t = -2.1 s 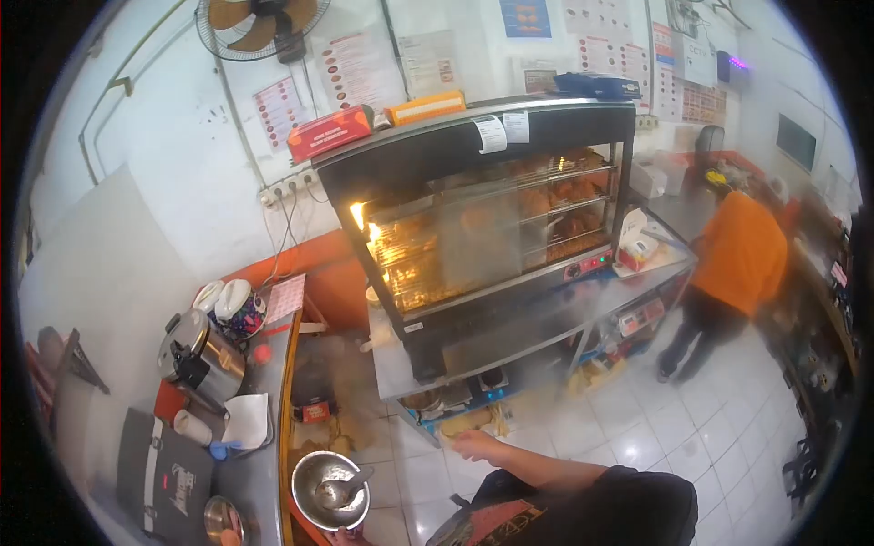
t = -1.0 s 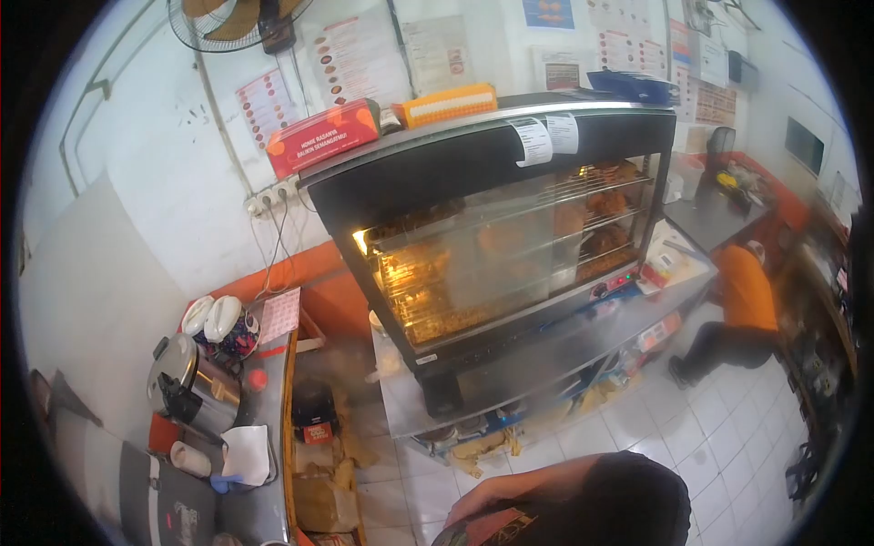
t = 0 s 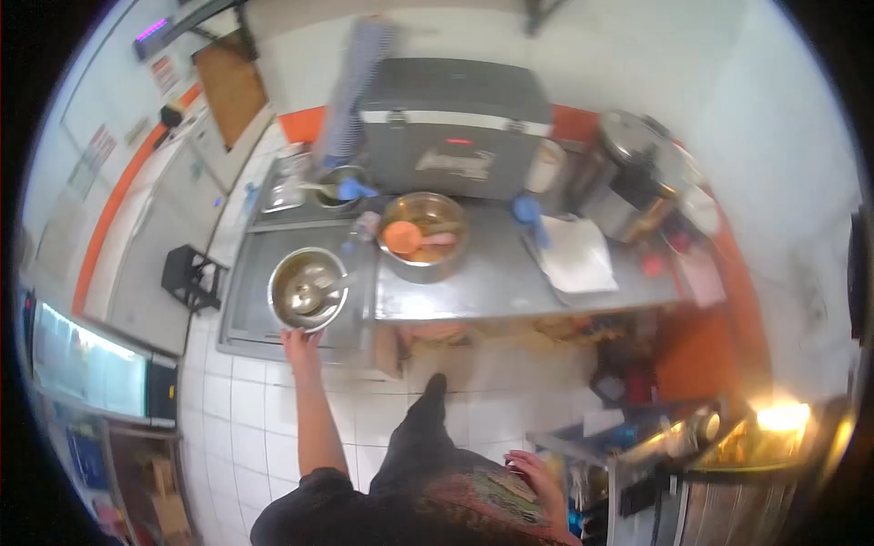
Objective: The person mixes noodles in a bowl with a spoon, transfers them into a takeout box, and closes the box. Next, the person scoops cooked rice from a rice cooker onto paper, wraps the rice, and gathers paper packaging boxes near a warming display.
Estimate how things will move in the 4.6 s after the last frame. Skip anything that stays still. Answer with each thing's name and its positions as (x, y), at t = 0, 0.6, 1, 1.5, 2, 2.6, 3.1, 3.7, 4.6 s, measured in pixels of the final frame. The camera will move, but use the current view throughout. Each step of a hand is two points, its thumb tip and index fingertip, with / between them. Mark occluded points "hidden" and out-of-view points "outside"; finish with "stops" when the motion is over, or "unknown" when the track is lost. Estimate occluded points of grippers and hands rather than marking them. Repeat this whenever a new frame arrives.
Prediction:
steel mixing bowl with ladle: (307, 289) (288, 212) (331, 180) (337, 179) (337, 179) (337, 179) (337, 179) hidden hidden
red plastic rice mold cup: (651, 263) (651, 263) (651, 263) (651, 263) (651, 263) (657, 261) (662, 259) (668, 254) (666, 252)
left hand: (302, 330)/(294, 321) (280, 237)/(277, 238) (314, 200)/(311, 202) (310, 204)/(310, 209) (498, 244)/(497, 240) (668, 267)/(671, 257) (669, 264)/(665, 251) (675, 260)/(671, 244) (676, 256)/(667, 245)
right hand: (517, 460)/(511, 454) (520, 350)/(519, 350) (516, 343)/(516, 345) (524, 356)/(522, 356) (624, 310)/(621, 310) (702, 199)/(701, 198) (730, 174)/(722, 178) (739, 174)/(731, 175) (695, 180)/(696, 178)

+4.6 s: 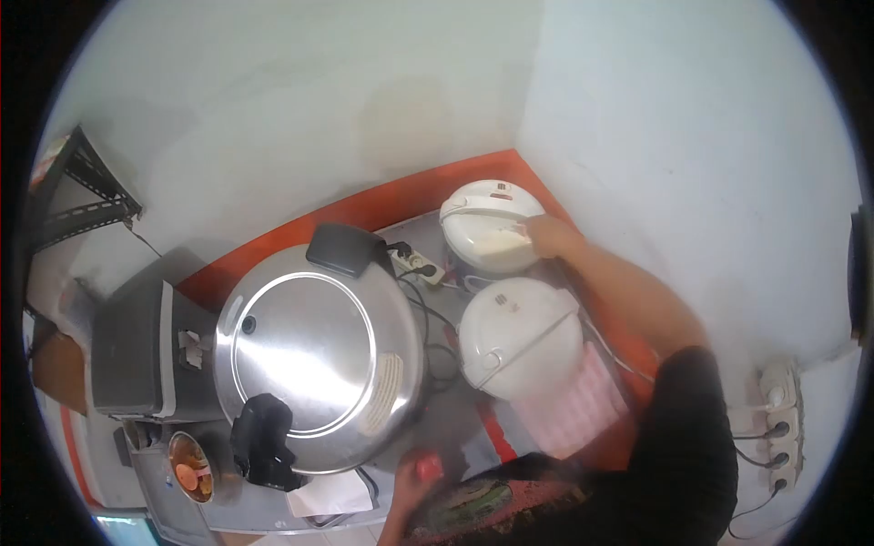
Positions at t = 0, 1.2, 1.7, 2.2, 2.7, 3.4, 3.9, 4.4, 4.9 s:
red plastic rice mold cup: (427, 468) (440, 451) (450, 458) (423, 463) (429, 462) (443, 454) (459, 369) (507, 203) (505, 192)
smaller white rice cooker lid: (492, 222) (578, 195) (589, 197) stops
cream plastic rice paddle: (511, 235) (641, 145) (501, 223) (486, 226) (484, 227) (486, 227) (505, 219) (529, 205) (536, 232)
left hand: (443, 477)/(429, 456) (457, 470)/(443, 430) (465, 477)/(453, 438) (441, 477)/(424, 444) (447, 478)/(431, 445) (458, 474)/(445, 436) (479, 383)/(441, 342) (494, 183)/(498, 188) (495, 167)/(508, 172)
right hand: (527, 246)/(531, 237) (622, 156)/(617, 164) (523, 220)/(523, 218) (487, 221)/(489, 221) (484, 225)/(486, 229) (481, 223)/(485, 230) (503, 216)/(506, 226) (531, 235)/(526, 239) (545, 265)/(538, 263)

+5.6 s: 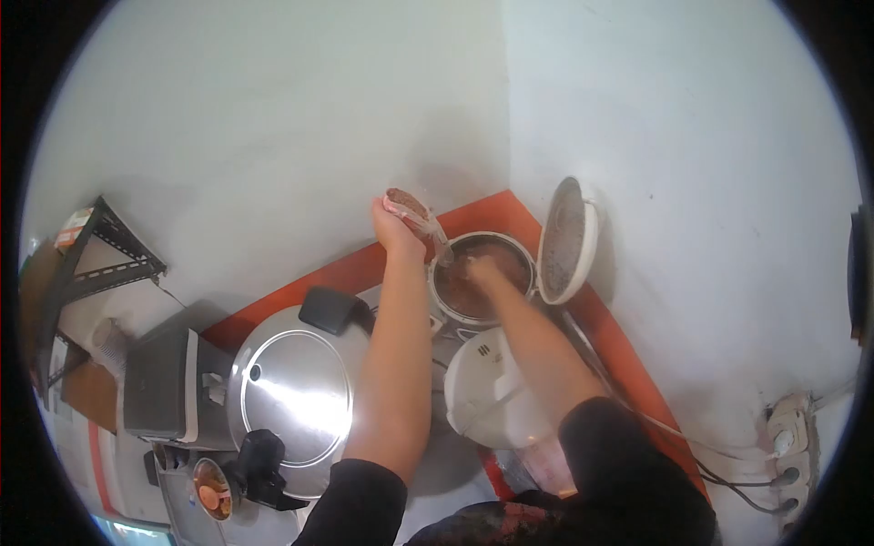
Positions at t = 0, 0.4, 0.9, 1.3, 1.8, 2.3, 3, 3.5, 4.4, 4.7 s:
red plastic rice mold cup: (407, 214) (434, 242) (482, 263) (442, 257) (348, 308) (350, 398) (480, 499) (440, 510) (380, 539) (381, 535)
smaller white rice cooker lid: (568, 240) (568, 240) (568, 240) (568, 240) (512, 238) (480, 274) stops
cream plastic rice paddle: (493, 267) (488, 259) (490, 270) (530, 245) (482, 204) (463, 260) (495, 277) stops
stack of pink printed wrapping papers: (544, 467) (544, 467) (544, 467) (544, 467) (544, 467) (544, 467) (544, 467) (575, 463) (459, 506) (470, 493)
pink printed wrapping paper sheet: hidden hidden hidden hidden hidden hidden (578, 447) (575, 460) (458, 508) (460, 513)
molded portion of red rice: (407, 203) (419, 219) (432, 236) (441, 248) (344, 297) (346, 392) (481, 498) (441, 508) (381, 539) (380, 534)
left hand: (378, 197)/(395, 189) (410, 215)/(423, 217) (468, 243)/(484, 240) (418, 251)/(435, 237) (307, 323)/(318, 289) (309, 407)/(325, 377) (466, 486)/(493, 482) (421, 499)/(448, 495) (360, 530)/(381, 524) (360, 528)/(381, 520)
right hand: (470, 265)/(469, 268) (496, 273)/(493, 282) (501, 306)/(499, 294) (550, 306)/(560, 274) (479, 258)/(500, 236) (495, 289)/(489, 283) (595, 445)/(606, 444) (580, 487)/(591, 477) (500, 502)/(513, 482) (522, 461)/(527, 454)

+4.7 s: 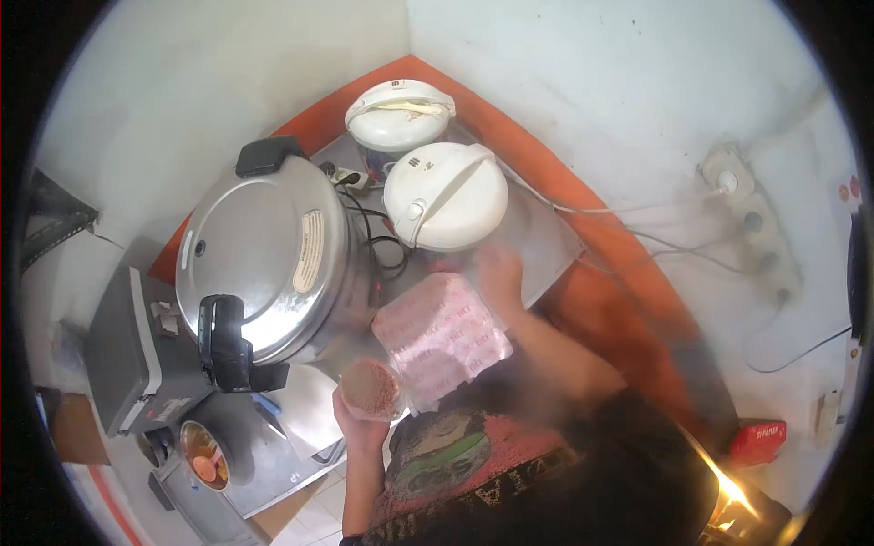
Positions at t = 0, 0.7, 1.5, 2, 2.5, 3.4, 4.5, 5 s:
red plastic rice mold cup: (369, 389) (411, 361) (428, 338) (455, 304) (515, 273) stops
larger white-lidded floral rice cooker: (445, 199) (477, 186) stops
pink printed wrapping paper sheet: (440, 339) (440, 339) (440, 339) (440, 339) (441, 324) (454, 335) (463, 326) (450, 320)
molded portion of red rice: (367, 386) (410, 357) (425, 339) (434, 330) (434, 330) hidden hidden hidden
left hand: (344, 383)/(362, 363) (382, 350)/(406, 335) (417, 358)/(399, 318) (403, 327)/(398, 298) (407, 293)/(406, 292) (401, 351)/(395, 340) (419, 326)/(415, 322) (410, 330)/(410, 324)
right hand: (480, 259)/(483, 251) (472, 150)/(477, 158) (432, 344)/(427, 326) (445, 317)/(453, 288) (471, 282)/(470, 268) (445, 354)/(438, 333) (455, 316)/(452, 312) (460, 314)/(459, 309)

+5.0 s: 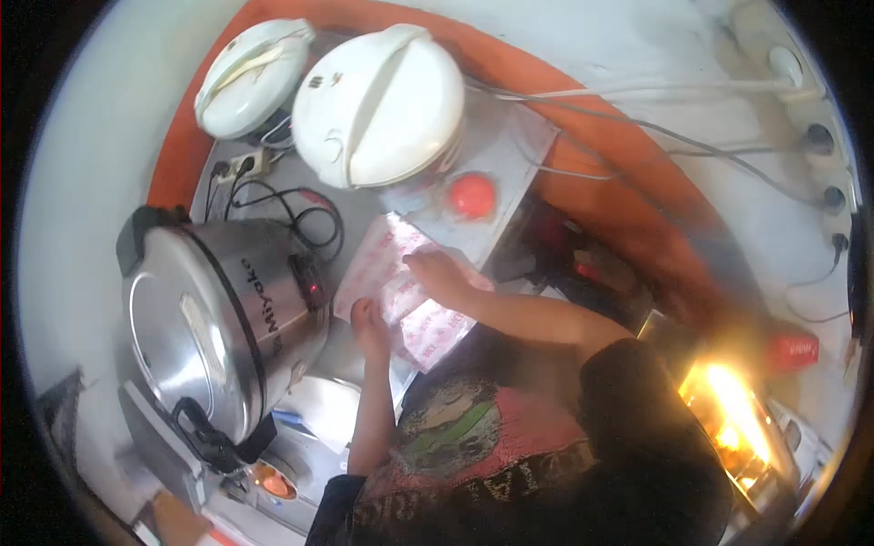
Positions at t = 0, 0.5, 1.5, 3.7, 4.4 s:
pink printed wrapping paper sheet: (404, 293) (405, 299) (414, 347) hidden hidden
red Si Paman paper box: (792, 351) (792, 351) hidden (804, 387) hidden
left hand: (373, 307)/(369, 300) (381, 328)/(376, 313) (399, 364)/(402, 347) (803, 402)/(816, 389) unknown
right hand: (416, 275)/(413, 269) (440, 290)/(420, 278) (396, 368)/(419, 337) (542, 513)/(539, 511) (551, 520)/(550, 512)

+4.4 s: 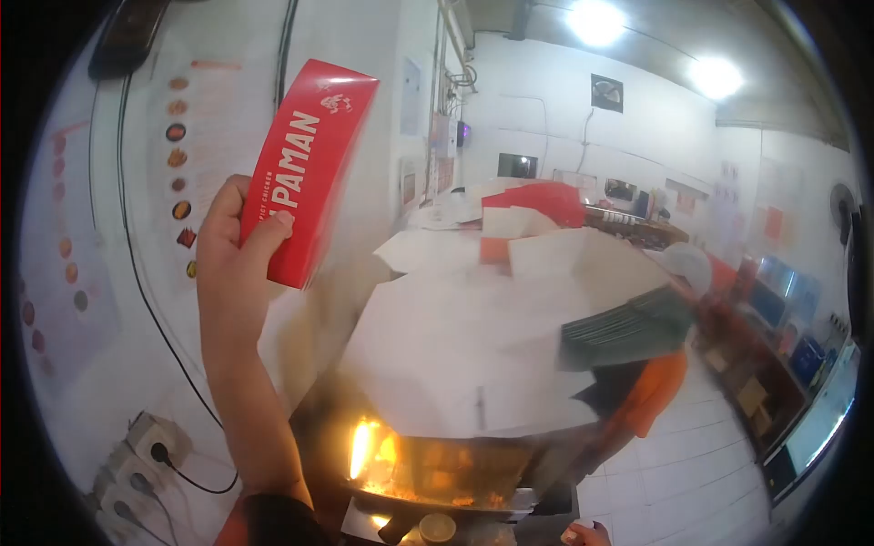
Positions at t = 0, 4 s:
red Si Paman paper box: (306, 171) (520, 203)
left hand: (294, 204)/(286, 201) (526, 176)/(509, 172)
right hand: (575, 526)/(569, 529) (696, 447)/(693, 448)

